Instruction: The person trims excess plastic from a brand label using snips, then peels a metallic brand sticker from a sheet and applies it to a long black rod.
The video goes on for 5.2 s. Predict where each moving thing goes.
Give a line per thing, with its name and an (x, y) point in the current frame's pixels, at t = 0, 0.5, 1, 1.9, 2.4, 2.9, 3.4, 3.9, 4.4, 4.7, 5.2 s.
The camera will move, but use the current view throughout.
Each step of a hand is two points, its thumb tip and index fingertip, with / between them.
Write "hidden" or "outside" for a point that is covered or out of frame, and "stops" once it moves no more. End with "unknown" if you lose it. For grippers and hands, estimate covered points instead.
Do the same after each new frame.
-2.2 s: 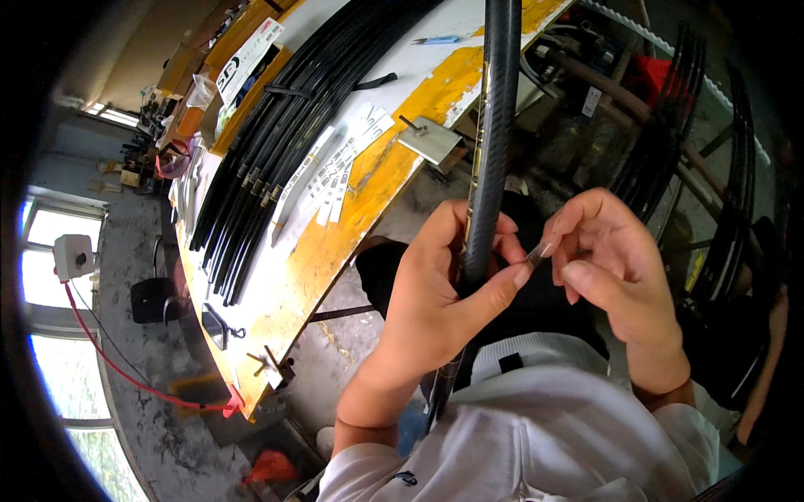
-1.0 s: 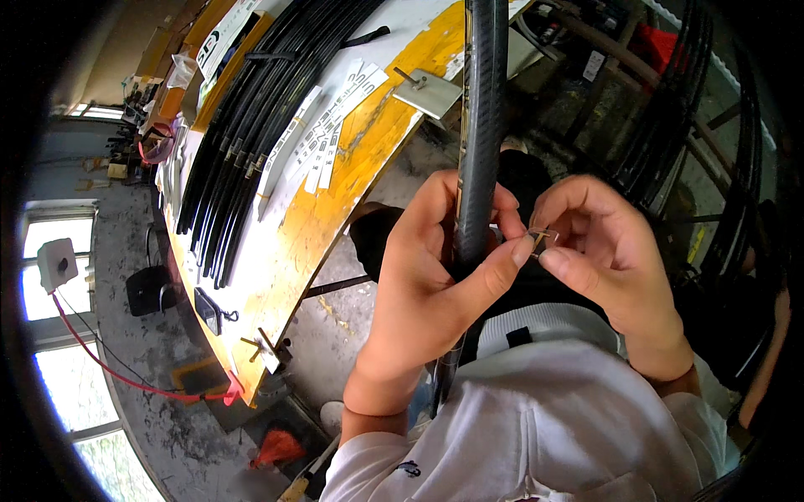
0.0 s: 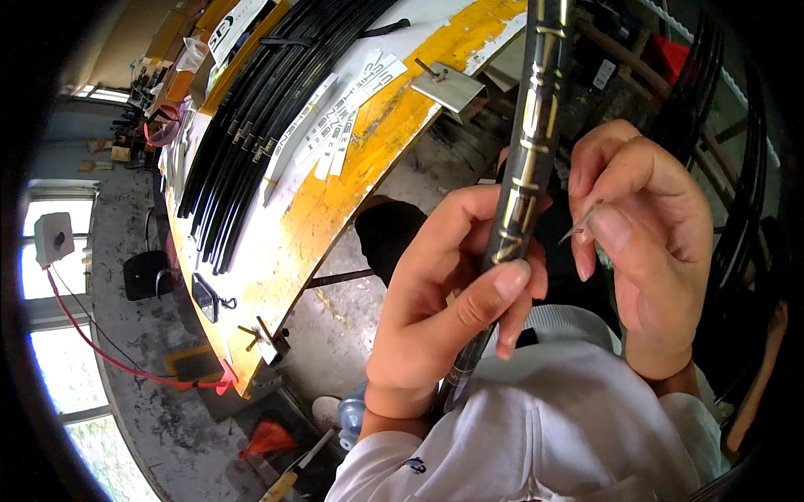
long black rod with gold lettering: (521, 198) (523, 208) (516, 221) (539, 224) (546, 218) (546, 217) (543, 216) (547, 220) (557, 220) stops
small gold letter sticker with clear film: (579, 225) (535, 241) (522, 248) (544, 246) (549, 242) (549, 242) (549, 241) (549, 252) stops
left hand: (532, 273)/(525, 193) (513, 280)/(516, 203) (496, 293)/(491, 218) (508, 282)/(507, 221) (517, 277)/(518, 235) (520, 275)/(515, 232) (525, 270)/(515, 237) (521, 279)/(509, 227) (531, 283)/(523, 226) (557, 322)/(533, 241) (548, 321)/(518, 246)
right hand: (611, 214)/(600, 207) (570, 237)/(576, 233) (550, 250)/(562, 246) (568, 246)/(590, 244) (570, 244)/(589, 241) (572, 247)/(591, 244) (569, 249)/(592, 241) (584, 260)/(588, 238) (586, 251)/(592, 241) (583, 271)/(557, 172) (551, 274)/(540, 219)

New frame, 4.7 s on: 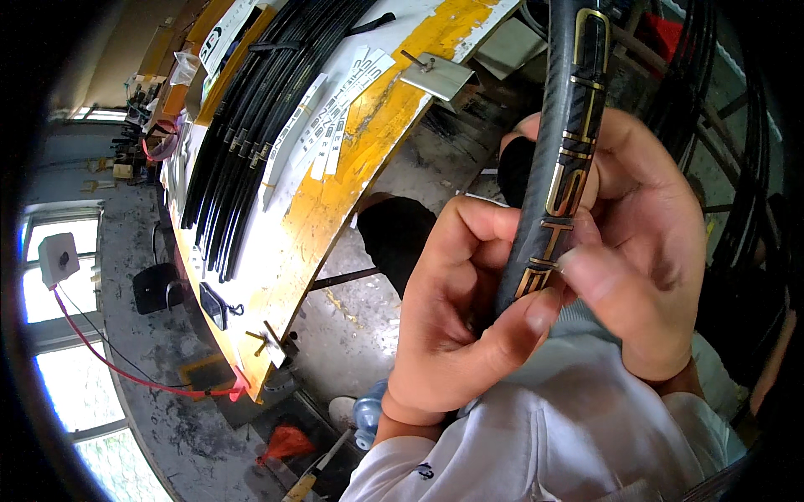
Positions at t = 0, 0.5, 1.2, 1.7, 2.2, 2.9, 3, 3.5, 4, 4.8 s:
long black rod with gold lettering: (551, 201) (554, 205) (542, 208) (557, 212) (577, 198) (568, 186) (574, 185) (617, 182) (614, 181) (633, 203)
small gold letter sticker with clear film: (550, 241) (546, 240) (541, 238) (554, 242) (575, 210) (571, 196) (575, 200) hidden hidden (611, 247)
left hand: (555, 312)/(524, 226) (546, 311)/(509, 233) (548, 310)/(512, 233) (553, 312)/(525, 238) (556, 319)/(544, 296) (547, 304)/(536, 285) (545, 309)/(535, 284) (550, 343)/(534, 300) (542, 339)/(527, 307) (503, 366)/(541, 300)
right hand: (578, 254)/(545, 151) (543, 259)/(530, 202) (520, 169)/(534, 190) (595, 129)/(536, 200) (526, 240)/(545, 206) (505, 265)/(510, 192) (521, 263)/(548, 152) (571, 273)/(609, 219) (586, 250)/(633, 202) (592, 265)/(619, 260)

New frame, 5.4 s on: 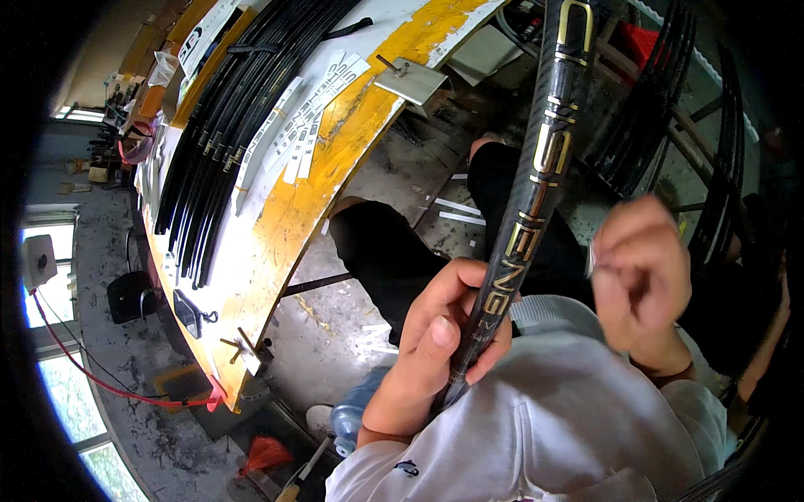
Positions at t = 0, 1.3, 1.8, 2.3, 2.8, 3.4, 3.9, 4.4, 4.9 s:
long black rod with gold lettering: (538, 195) (584, 201) (555, 190) (549, 191) (540, 185) (536, 190) (537, 177) (537, 164) (525, 137)
small gold letter sticker with clear film: (535, 202) (573, 246) (550, 220) (551, 189) (542, 180) (558, 117) (549, 123) (539, 166) (510, 201)
left hand: (439, 326)/(504, 291) (519, 346)/(527, 319) (517, 331)/(515, 315) (534, 324)/(528, 298) (529, 321)/(524, 293) (529, 339)/(496, 329) (521, 332)/(510, 313) (515, 343)/(504, 339) (501, 350)/(499, 345)
right hand: (583, 275)/(607, 268) (544, 249)/(549, 240) (504, 291)/(523, 266) outside/(567, 12) outside/(540, 5) outside/(546, 14) (468, 291)/(491, 279) (461, 311)/(487, 287) (449, 318)/(475, 301)

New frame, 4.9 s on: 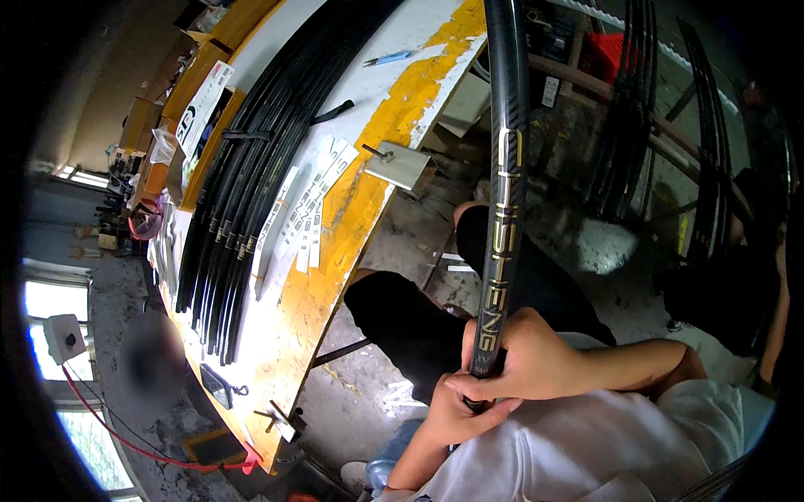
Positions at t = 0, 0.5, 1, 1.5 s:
long black rod with gold lettering: (507, 207) (515, 208) (544, 203) (615, 118)
left hand: (512, 400)/(509, 396) (513, 397)/(513, 390) (514, 395)/(493, 377) (570, 295)/(555, 246)
right hand: (458, 384)/(479, 366) (462, 386)/(484, 367) (545, 121)/(549, 150) (569, 209)/(577, 203)

